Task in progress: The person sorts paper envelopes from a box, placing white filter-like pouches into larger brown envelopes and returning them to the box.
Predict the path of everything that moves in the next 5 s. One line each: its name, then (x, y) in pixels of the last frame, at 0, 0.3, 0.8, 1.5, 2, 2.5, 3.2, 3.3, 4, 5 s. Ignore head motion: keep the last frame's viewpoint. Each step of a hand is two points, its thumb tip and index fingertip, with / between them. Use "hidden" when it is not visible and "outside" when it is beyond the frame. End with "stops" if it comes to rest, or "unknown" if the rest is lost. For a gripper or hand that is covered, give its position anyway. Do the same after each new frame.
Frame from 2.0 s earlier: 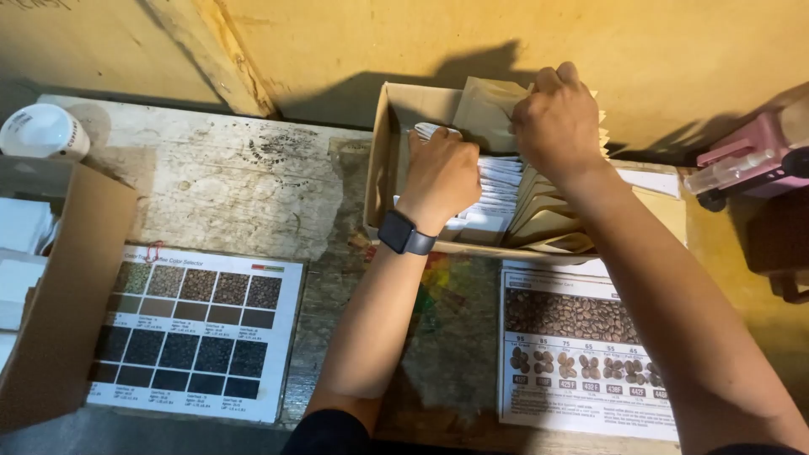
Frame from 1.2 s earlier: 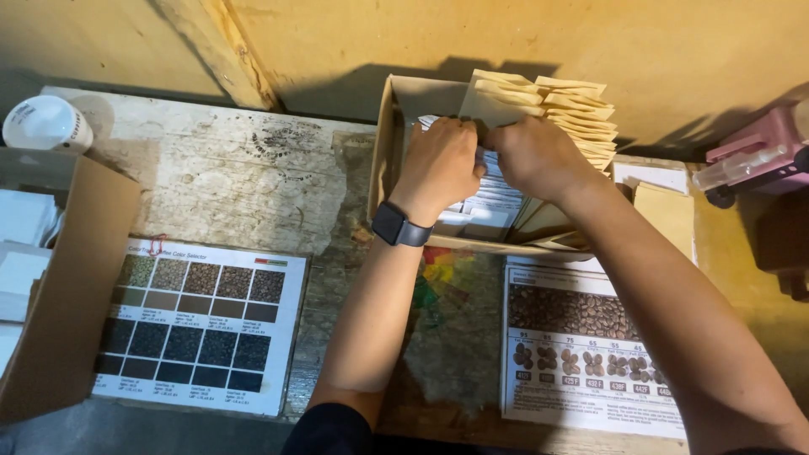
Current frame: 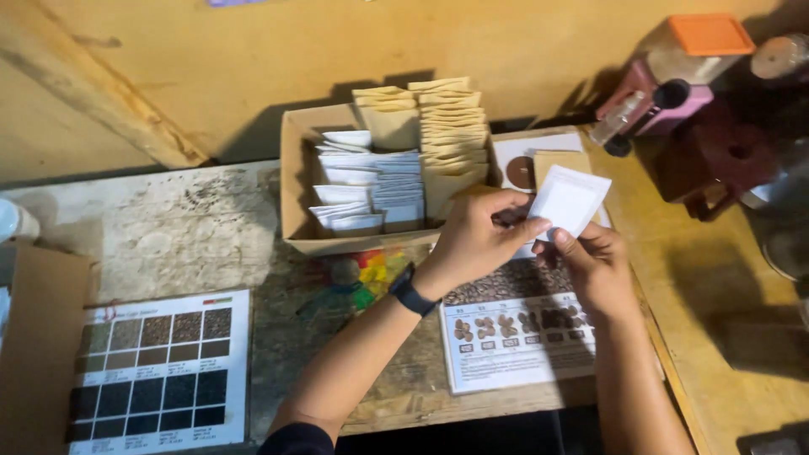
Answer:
white filter pouch: (568, 202) (582, 228) (557, 263) (540, 306) (530, 296) (543, 268) (548, 266) (551, 266) (551, 275) (535, 274)
left hand: (550, 226)/(537, 209) (565, 247)/(560, 234) (540, 249)/(533, 240) (546, 264)/(531, 247) (520, 301)/(524, 268) (532, 262)/(524, 254) (546, 270)/(540, 258) (542, 267)/(525, 278) (538, 264)/(535, 258) (535, 259)/(533, 256)
right hand: (552, 229)/(545, 240) (559, 252)/(549, 251) (554, 258)/(559, 250) (545, 248)/(541, 244) (532, 261)/(534, 257) (539, 267)/(541, 264) (558, 254)/(558, 260) (559, 255)/(559, 257) (545, 260)/(543, 258) (535, 275)/(538, 268)

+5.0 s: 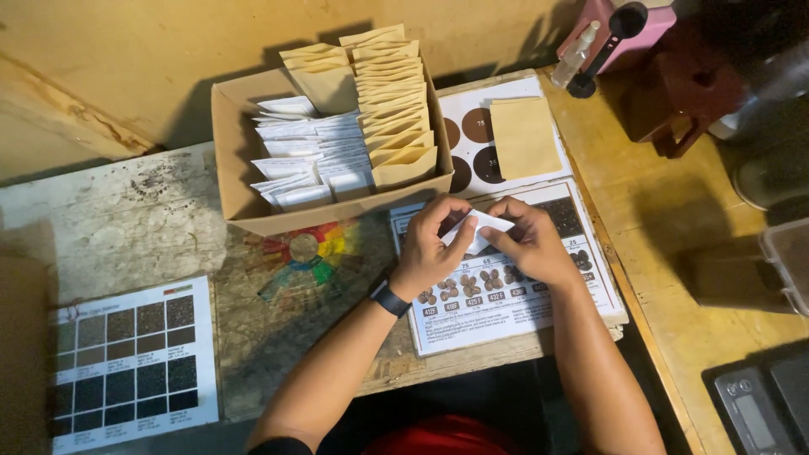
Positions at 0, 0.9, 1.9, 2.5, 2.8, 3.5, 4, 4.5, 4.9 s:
white filter pouch: (477, 231) (478, 223) (478, 218) (496, 208) (489, 212) (484, 207) (479, 199) (492, 223) (495, 227)
left hand: (474, 217)/(473, 213) (477, 219)/(478, 218) (468, 207)/(470, 205) (485, 228)/(473, 229) (476, 216)/(468, 223) (482, 217)/(471, 211) (478, 222)/(467, 202) (468, 215)/(459, 198) (477, 227)/(469, 211)
right hand: (483, 233)/(485, 225) (474, 227)/(481, 212) (488, 219)/(492, 200) (507, 197)/(506, 196) (498, 204)/(498, 215) (498, 200)/(496, 203) (481, 225)/(492, 195) (491, 229)/(501, 192) (502, 220)/(508, 214)

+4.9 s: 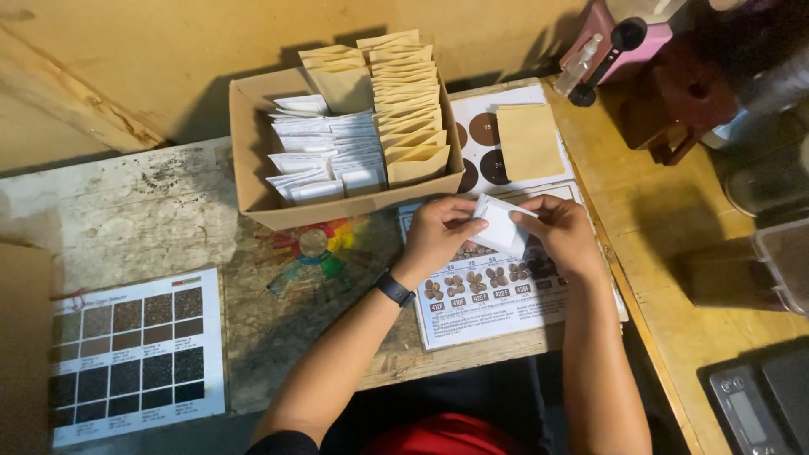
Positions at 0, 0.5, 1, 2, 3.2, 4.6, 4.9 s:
white filter pouch: (502, 225) (525, 250) (533, 249) stops
brown paper envelope: (528, 143) (528, 143) (528, 143) (528, 145) (531, 228) (528, 237) (498, 227)
left hand: (487, 222)/(479, 208) (489, 232)/(484, 224) (483, 230)/(481, 222) (480, 229)/(480, 222) (486, 225)/(484, 224) (492, 222)/(482, 229) (482, 236)/(495, 182)
right hand: (511, 216)/(517, 211) (549, 249)/(560, 233) outside (530, 173)/(523, 170) (562, 243)/(578, 227) (545, 255)/(541, 253) (536, 266)/(510, 253)

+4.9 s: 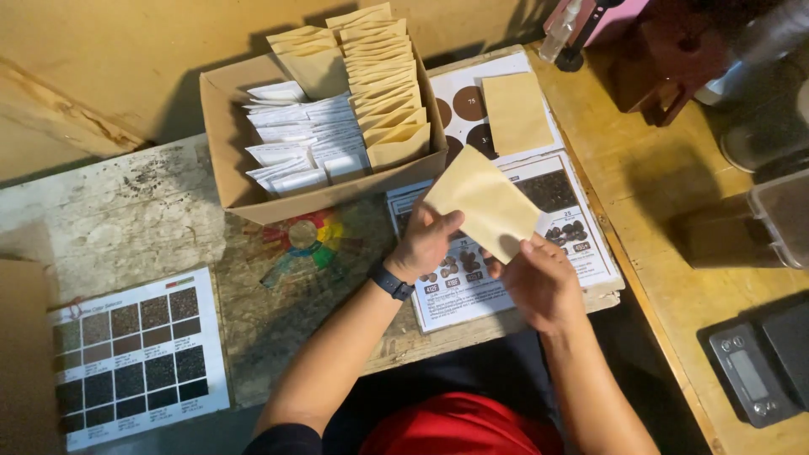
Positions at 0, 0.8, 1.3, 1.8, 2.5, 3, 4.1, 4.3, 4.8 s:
white filter pouch: (521, 223) (521, 223) (521, 223) (521, 223) (521, 223) (521, 223) (521, 223) (514, 223) (533, 251)
brown paper envelope: (484, 203) (465, 219) (468, 231) (473, 232) (468, 229) (468, 229) (453, 218) stops
left hand: (465, 214)/(476, 157) (461, 212)/(471, 162) (469, 216)/(490, 170) (478, 228)/(502, 173) (467, 210)/(488, 166) (471, 213)/(484, 167) (449, 196)/(455, 163) stops
right hand: (525, 241)/(498, 229) (479, 277)/(485, 247) (476, 276)/(483, 280) (471, 272)/(482, 280) (461, 272)/(481, 279) (459, 272)/(481, 277) (511, 247)/(536, 205) (516, 248)/(533, 209) (538, 274)/(551, 241)

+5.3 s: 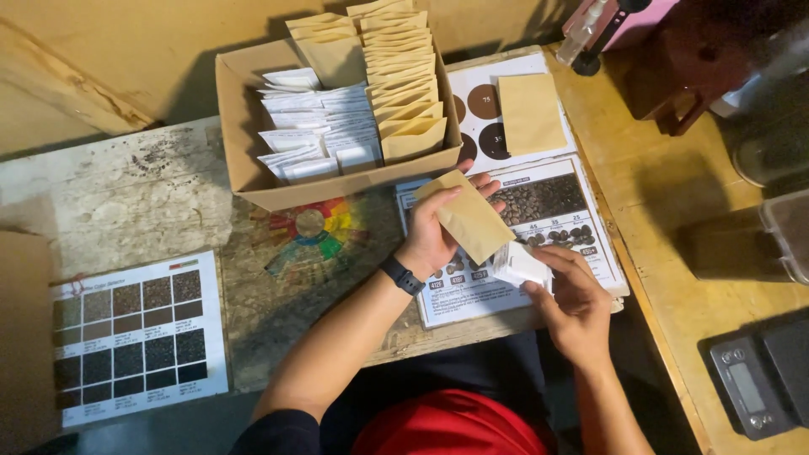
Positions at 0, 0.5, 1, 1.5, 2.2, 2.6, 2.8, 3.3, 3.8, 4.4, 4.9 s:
white filter pouch: (522, 267) (520, 263) (520, 263) (521, 260) (515, 254) (503, 254) (504, 253) (503, 249) (502, 256) (502, 257) (495, 256)
left hand: (459, 189)/(470, 163) (460, 191)/(470, 163) (461, 192)/(471, 164) (460, 192)/(470, 166) (471, 196)/(483, 178) (472, 189)/(481, 190) (474, 188)/(484, 195) (478, 190)/(489, 195) (473, 187)/(487, 191) (479, 186)/(495, 195) (488, 196)/(502, 203)
right hand: (525, 283)/(534, 255) (524, 277)/(536, 256) (522, 274)/(537, 256) (523, 270)/(535, 253) (522, 260)/(525, 245) (480, 268)/(507, 240) (499, 260)/(506, 243) (509, 251)/(500, 245) (499, 259)/(493, 256) (496, 252)/(497, 246) (507, 253)/(495, 251)

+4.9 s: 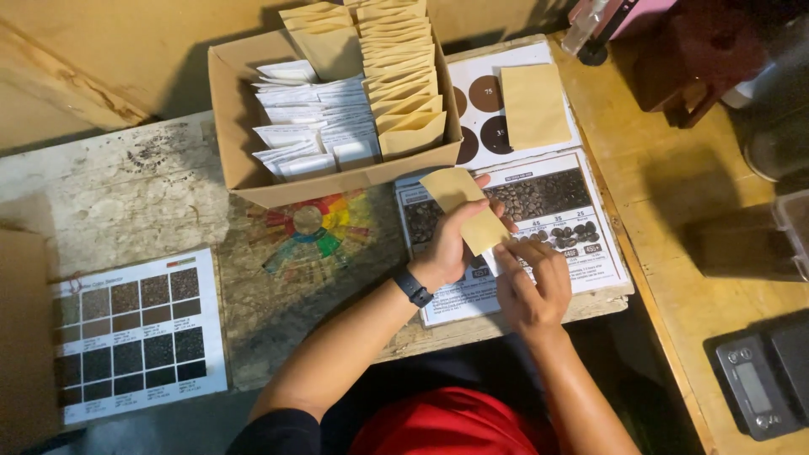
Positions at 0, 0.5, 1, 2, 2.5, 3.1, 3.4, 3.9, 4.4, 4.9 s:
white filter pouch: (493, 259) (494, 251) (491, 255) (486, 257) (549, 237) (509, 248) (503, 250) stops
brown paper envelope: (465, 210) (463, 207) (464, 208) (456, 208) (502, 191) (473, 198) (462, 193) stops
left hand: (488, 194)/(502, 201) (481, 197)/(496, 190) (487, 197)/(508, 207) (471, 203)/(486, 176) (473, 205)/(491, 171) (466, 186)/(484, 145) (447, 172)/(472, 138) (449, 172)/(477, 139) (449, 169)/(478, 143) (448, 169)/(479, 149)
right hand: (507, 253)/(495, 251) (513, 244)/(504, 247) (511, 249)/(498, 247) (506, 249)/(493, 245) (534, 235)/(532, 234) (507, 242)/(505, 251) (503, 248)/(502, 247) (488, 247)/(495, 246) stops

